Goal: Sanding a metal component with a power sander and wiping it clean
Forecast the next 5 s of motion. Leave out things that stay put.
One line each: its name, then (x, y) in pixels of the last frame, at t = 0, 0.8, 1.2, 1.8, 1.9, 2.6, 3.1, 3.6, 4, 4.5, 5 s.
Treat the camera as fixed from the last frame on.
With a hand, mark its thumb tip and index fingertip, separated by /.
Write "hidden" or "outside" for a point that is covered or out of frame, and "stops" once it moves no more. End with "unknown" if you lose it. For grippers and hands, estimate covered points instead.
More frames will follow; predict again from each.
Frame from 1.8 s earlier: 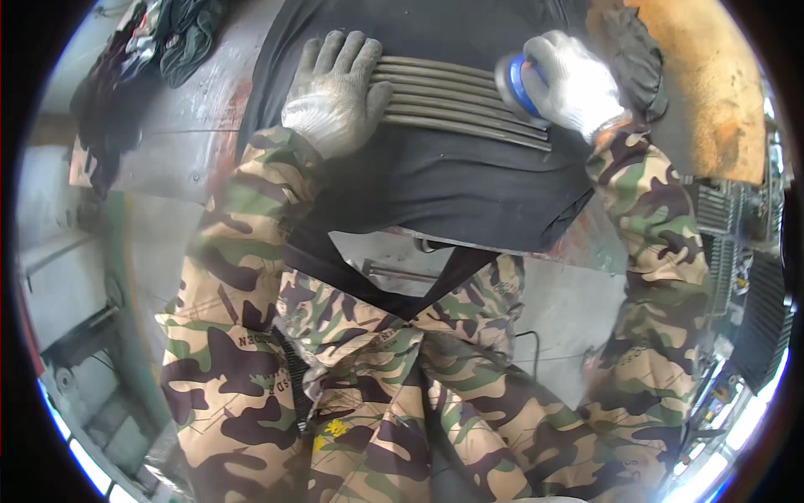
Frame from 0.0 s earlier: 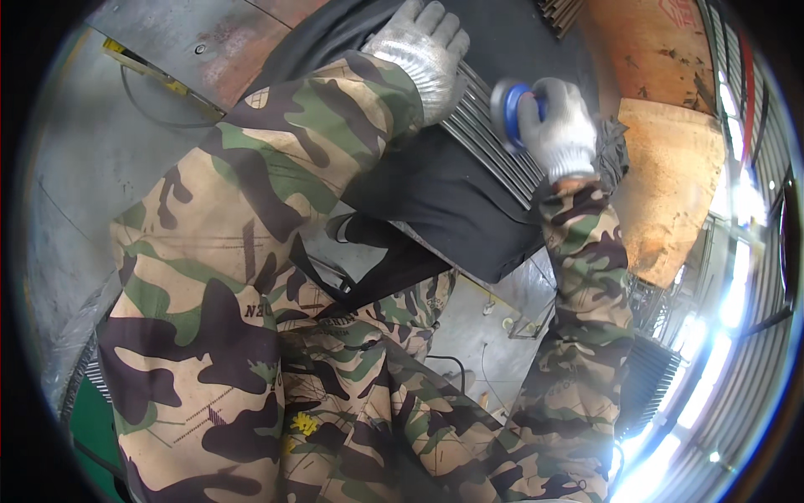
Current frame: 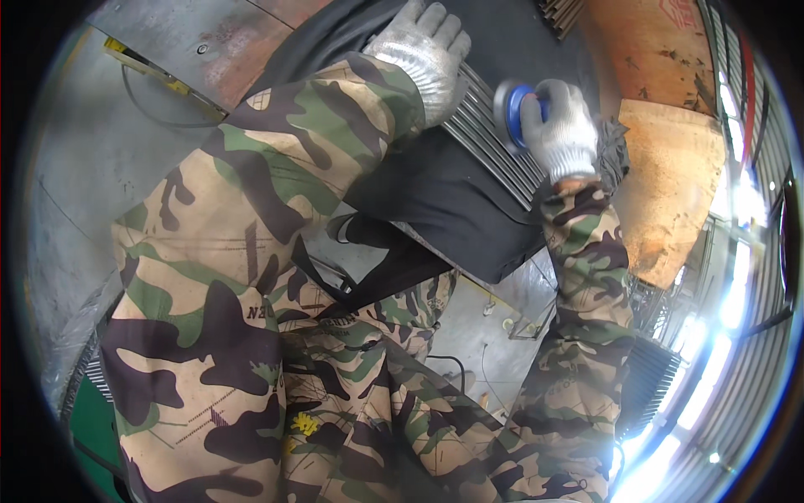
blue orbital power sander: (519, 116) (500, 129) (518, 113) (516, 152) (521, 139) (539, 158) (534, 154) (537, 154) (531, 153) (534, 160) (533, 159)
left hand: (457, 75)/(467, 34) (450, 78)/(457, 30) (454, 82)/(461, 33) (468, 52)/(468, 12) (456, 58)/(459, 13) (454, 64)/(461, 14) (447, 61)/(453, 7) (448, 82)/(456, 22) (465, 42)/outside (453, 58)/(453, 6) (440, 85)/(450, 24)
right hand: (531, 99)/(540, 93) (513, 116)/(520, 103) (532, 100)/(540, 90) (530, 141)/(538, 131) (535, 129)/(545, 120) (554, 151)/(561, 141) (551, 143)/(558, 133) (552, 145)/(558, 135) (549, 145)/(558, 132) (552, 151)/(560, 140) (550, 150)/(558, 139)

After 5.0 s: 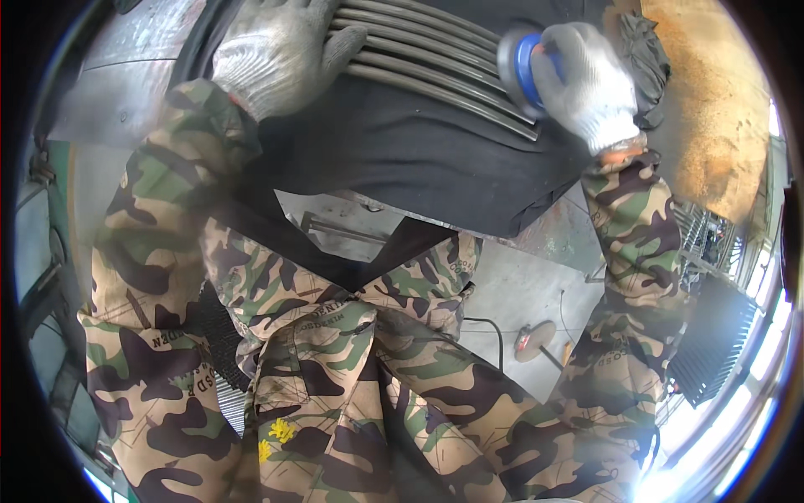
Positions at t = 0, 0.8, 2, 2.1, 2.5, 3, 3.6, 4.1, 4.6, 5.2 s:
blue orbital power sander: (525, 70) (516, 71) (476, 28) (470, 35) (449, 52) (455, 26) (447, 34) (415, 37) (479, 22) (478, 25)
bunch of metal tubes: (415, 49) (413, 33) (409, 27) (408, 22) (397, 26) (401, 22) (396, 25) (361, 25) (416, 32) (397, 33)
left hand: (353, 28)/outside outside outside outside outside outside outside outside outside outside
right hand: (541, 53)/(546, 37) (533, 53)/(537, 36) (487, 4)/outside (482, 13)/outside (462, 21)/(469, 4) outside (454, 1)/outside (422, 2)/outside outside outside

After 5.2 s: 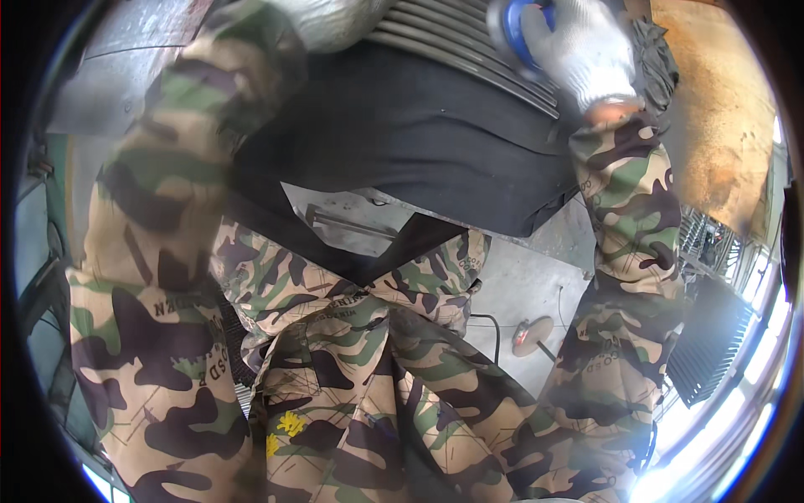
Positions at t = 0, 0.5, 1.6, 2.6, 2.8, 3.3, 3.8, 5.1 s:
blue orbital power sander: (518, 31) (526, 86) (533, 88) (529, 89) (527, 87) (544, 79) (549, 76) (479, 62)
bunch of metal tubes: (433, 28) (437, 28) (428, 41) (436, 37) (425, 45) (440, 35) (442, 36) (416, 35)
left hand: outside outside (380, 9)/outside outside (387, 21)/outside outside outside (393, 0)/outside
right hand: (535, 5)/outside (547, 65)/(554, 49) (553, 69)/(558, 56) (545, 75)/(549, 60) (542, 69)/(546, 54) (557, 69)/(560, 56) (565, 65)/(570, 52) (495, 47)/(499, 26)

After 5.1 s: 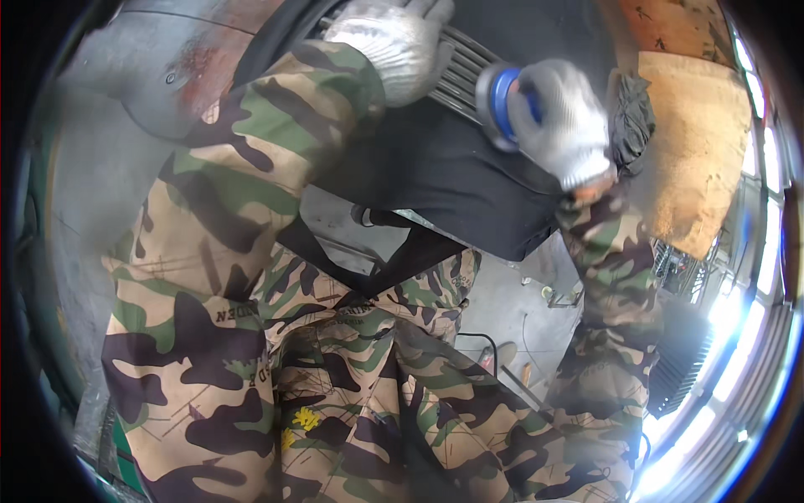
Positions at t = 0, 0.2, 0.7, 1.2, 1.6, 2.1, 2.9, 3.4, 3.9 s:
blue orbital power sander: (504, 104) (502, 69) (488, 85) (479, 55) (504, 80) (543, 85) (476, 84) (491, 50) (508, 94)
bunch of metal tubes: (455, 72) (460, 70) (448, 54) (438, 68) (450, 64) (452, 71) (422, 53) (440, 74) (457, 69)
left hand: (443, 36)/outside (444, 36)/outside (439, 15)/outside (417, 26)/outside (425, 25)/outside (401, 17)/outside (402, 18)/outside (404, 45)/(414, 2) (413, 15)/outside
right hand: (519, 94)/(526, 77) (517, 58)/(525, 42) (504, 68)/(510, 51) (501, 40)/(511, 24) (521, 68)/(529, 57) (555, 73)/(567, 74) (487, 70)/(485, 58) (503, 48)/(504, 32) (518, 90)/(523, 71)

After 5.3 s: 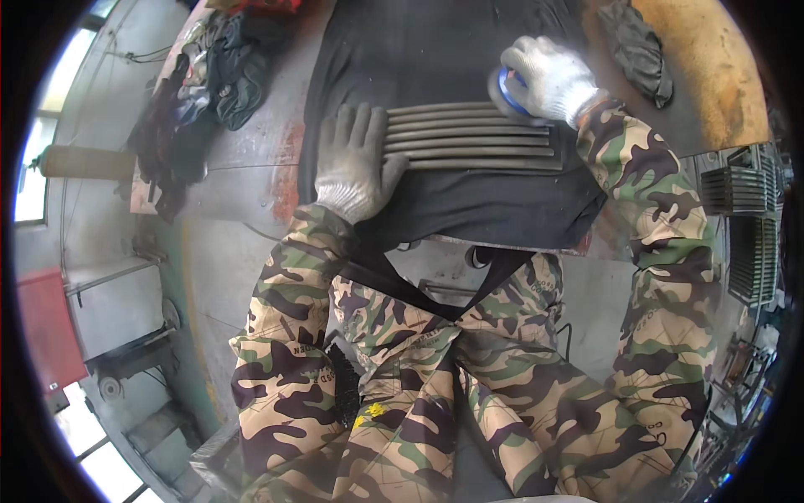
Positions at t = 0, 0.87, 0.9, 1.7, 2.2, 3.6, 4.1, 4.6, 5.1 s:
blue orbital power sander: (510, 89) (647, 97) (645, 96) (617, 85) stops
bunch of metal tubes: (446, 136) (440, 135) (438, 136) (429, 127) (437, 129) (420, 133) (450, 126) (437, 129) (450, 133)
green scouring pad: (600, 114) (600, 114) (600, 114) (600, 114) (598, 113) (524, 135) (550, 144) (574, 154) (553, 143)
left hand: (398, 159)/(378, 111) (370, 180)/(340, 117) (370, 180)/(339, 117) (387, 163)/(364, 96) (384, 163)/(360, 99) (362, 141)/(334, 92) (353, 145)/(333, 88) (365, 140)/(335, 88) (369, 155)/(330, 93)
right hand: (516, 80)/(513, 63) (645, 75)/(654, 69) (646, 73)/(655, 68) (509, 124)/(513, 86) (591, 120)/(604, 90) (540, 158)/(523, 103) (362, 192)/(348, 136) (587, 175)/(575, 123) (359, 161)/(334, 116)

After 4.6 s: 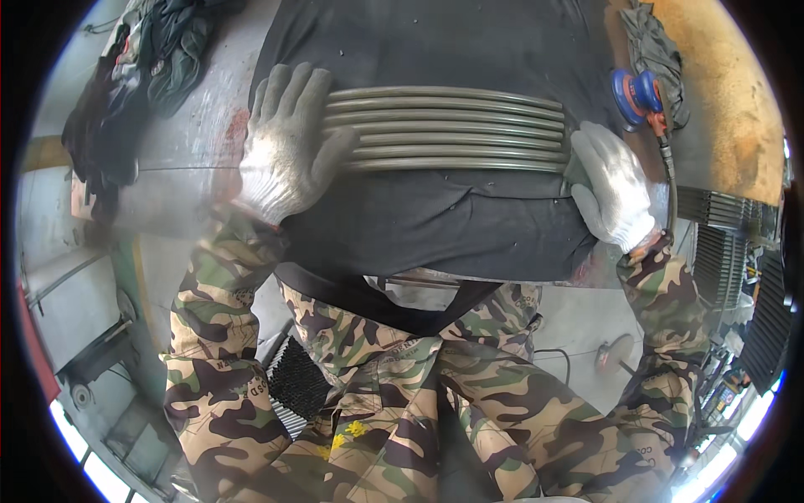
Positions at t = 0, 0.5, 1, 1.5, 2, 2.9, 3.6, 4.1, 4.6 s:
bunch of metal tubes: (430, 127) (446, 132) (420, 139) (446, 135) (422, 141) (423, 140) (410, 125) (411, 127) (434, 116)
green scouring pad: (575, 166) (552, 153) (529, 141) hidden hidden hidden hidden hidden hidden
left hand: (347, 134)/(318, 72) (351, 150)/(312, 76) (363, 165)/(328, 94) (344, 159)/(323, 94) (344, 158)/(342, 96) (353, 137)/(340, 80) (352, 108)/(340, 58) (340, 119)/(331, 69) (342, 139)/(335, 72)
right hand: (584, 189)/(579, 133) (337, 157)/(314, 105) (541, 157)/(529, 107) (330, 145)/(335, 80) (515, 123)/(526, 75) (493, 112)/(514, 67) (468, 129)/(495, 73) (430, 133)/(428, 83) (572, 156)/(588, 133)

